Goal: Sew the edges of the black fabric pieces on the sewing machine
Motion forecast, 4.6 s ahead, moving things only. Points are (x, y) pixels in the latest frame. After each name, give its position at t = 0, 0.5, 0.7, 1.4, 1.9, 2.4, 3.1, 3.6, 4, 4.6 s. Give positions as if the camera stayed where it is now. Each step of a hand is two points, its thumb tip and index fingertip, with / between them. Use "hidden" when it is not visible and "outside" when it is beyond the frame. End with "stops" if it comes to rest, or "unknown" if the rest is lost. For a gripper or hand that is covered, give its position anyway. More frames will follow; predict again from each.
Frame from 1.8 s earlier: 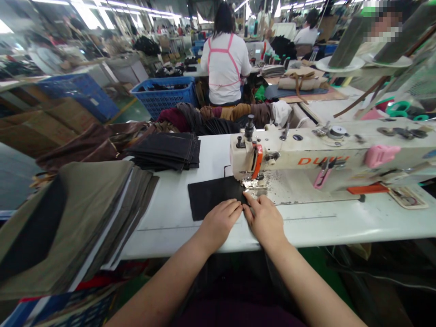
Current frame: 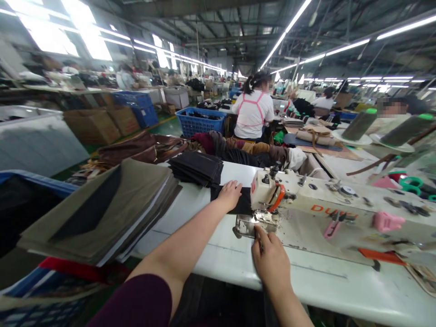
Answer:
black folded fabric piece: (233, 200) (226, 218) (219, 224) (198, 159) (199, 164) stops
black and olive fabric piece: (106, 203) (106, 203) (106, 203) (106, 203) (106, 203) (111, 200) (127, 179) (206, 242) (207, 243) (210, 248)
left hand: (239, 194)/(241, 186) (222, 202)/(220, 203) (212, 208)/(209, 211) (189, 161)/(184, 162) (129, 203)/(124, 193) (98, 210)/(93, 206) (84, 180)/(88, 180) (170, 237)/(171, 240) (174, 247)/(181, 252) (181, 264)/(191, 258)
right hand: (259, 240)/(258, 226) (258, 240)/(257, 227) (258, 241)/(257, 226) (259, 240)/(258, 227) (257, 240)/(257, 227) (257, 241)/(258, 228) (253, 243)/(254, 228) (225, 259)/(229, 239) (227, 274)/(216, 258) (238, 269)/(235, 268)

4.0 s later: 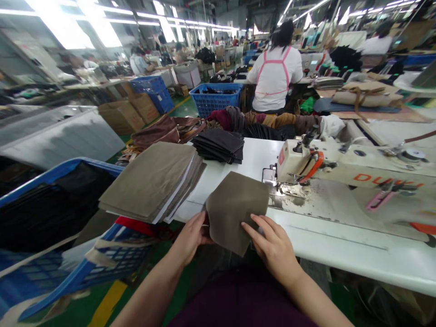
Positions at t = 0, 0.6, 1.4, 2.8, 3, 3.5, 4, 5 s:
black and olive fabric piece: (236, 211) (239, 215) (245, 213) (245, 211) (242, 209) (245, 206) (254, 197) (256, 194)
left hand: (208, 212)/(213, 217) (215, 226)/(223, 222) (251, 204)/(256, 191) (255, 199)/(251, 197) (259, 202)/(262, 200) (261, 215)/(271, 207) (271, 206)/(282, 199) (271, 202)/(280, 196)
right hand: (256, 237)/(245, 223) (268, 233)/(264, 232) (265, 222)/(264, 227) (268, 223)/(266, 210) (267, 222)/(266, 210) (273, 225)/(271, 213) (281, 215)/(281, 204) (283, 214)/(282, 203)

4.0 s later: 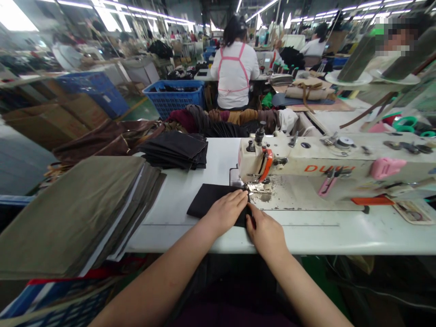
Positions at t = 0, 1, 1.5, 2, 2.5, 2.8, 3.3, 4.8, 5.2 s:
black and olive fabric piece: (219, 204) (219, 201) (219, 197) (220, 194) (221, 184) (220, 179) (220, 173) (217, 213) (221, 215)
left hand: (240, 208)/(249, 199) (240, 204)/(248, 195) (238, 204)/(247, 196) (240, 223)/(248, 215) (237, 210)/(247, 203) (235, 203)/(246, 196) (237, 194)/(245, 188) (218, 202)/(215, 203) (213, 212)/(212, 194)
right hand: (250, 216)/(249, 203) (252, 214)/(251, 203) (251, 215)/(250, 204) (251, 216)/(250, 205) (252, 215)/(249, 202) (254, 212)/(249, 196) (254, 210)/(250, 193) (259, 206)/(256, 198) (257, 210)/(254, 212)

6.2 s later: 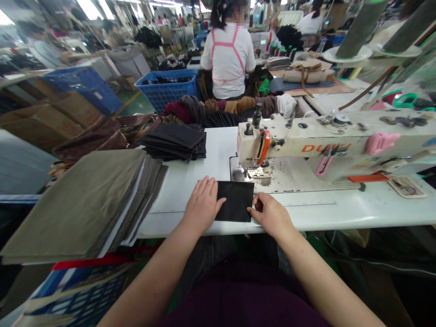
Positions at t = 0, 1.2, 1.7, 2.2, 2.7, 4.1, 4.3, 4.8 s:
black and olive fabric piece: (227, 201) (222, 199) (222, 197) (222, 195) (222, 194) (222, 173) (222, 170) (222, 166)
left hand: (224, 199)/(221, 182) (245, 195)/(250, 184) (245, 192)/(251, 182) (244, 192)/(249, 181) (243, 191)/(249, 180) (239, 189)/(248, 182) (238, 185)/(247, 177) (239, 181)/(246, 175)
right hand: (251, 208)/(256, 207) (254, 202)/(257, 199) (254, 199)/(250, 190) (254, 199)/(250, 188) stops

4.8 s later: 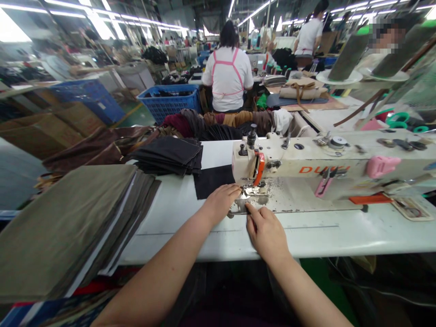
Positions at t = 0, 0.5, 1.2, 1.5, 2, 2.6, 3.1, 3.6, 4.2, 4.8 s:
black and olive fabric piece: (217, 182) (218, 180) (212, 208) (203, 216) (164, 143) (168, 152) stops
black and olive fabric piece: (60, 224) (60, 224) (60, 224) (60, 224) (60, 224) (60, 224) (61, 224) (67, 219) (54, 214) (72, 212)
left hand: (234, 198)/(242, 192) (222, 171)/(226, 164) (201, 194)/(198, 200) (192, 198)/(189, 205) (152, 147)/(148, 149) (93, 229)/(86, 222) (76, 234)/(76, 234) (69, 233)/(75, 230) (7, 214)/(12, 214) (53, 216)/(68, 205)
right hand: (250, 217)/(248, 204) (252, 217)/(249, 205) (251, 218)/(249, 205) (251, 219)/(248, 206) (251, 219)/(248, 206) (250, 220)/(248, 205) (249, 221)/(248, 206) (249, 221)/(247, 206) (249, 221)/(248, 206) (233, 229)/(231, 213)

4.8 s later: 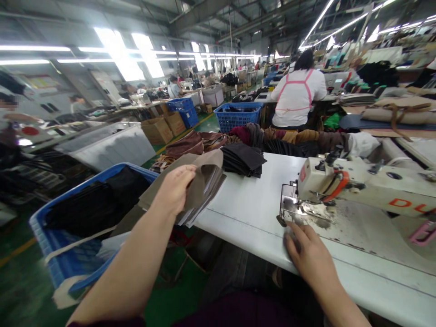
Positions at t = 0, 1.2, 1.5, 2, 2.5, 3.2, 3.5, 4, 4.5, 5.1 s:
black and olive fabric piece: (193, 178) (256, 221) (256, 226) (259, 227) (265, 229) (268, 229) (269, 229) (269, 227) stops
left hand: (197, 176)/(199, 173) (228, 230)/(244, 223) (226, 237)/(242, 225) (234, 236)/(247, 226) (238, 230)/(242, 232) (243, 223)/(236, 229) (269, 219)/(272, 209) (279, 215)/(276, 215) (281, 213)/(275, 212) (281, 213)/(275, 210)
right hand: (288, 236)/(288, 221) (282, 231)/(271, 210) (285, 241)/(272, 227) (291, 246)/(281, 229) (296, 247)/(288, 244) (293, 243)/(298, 254) (293, 242)/(295, 251) (297, 244)/(300, 232) (296, 243)/(294, 230) (297, 242)/(294, 229)

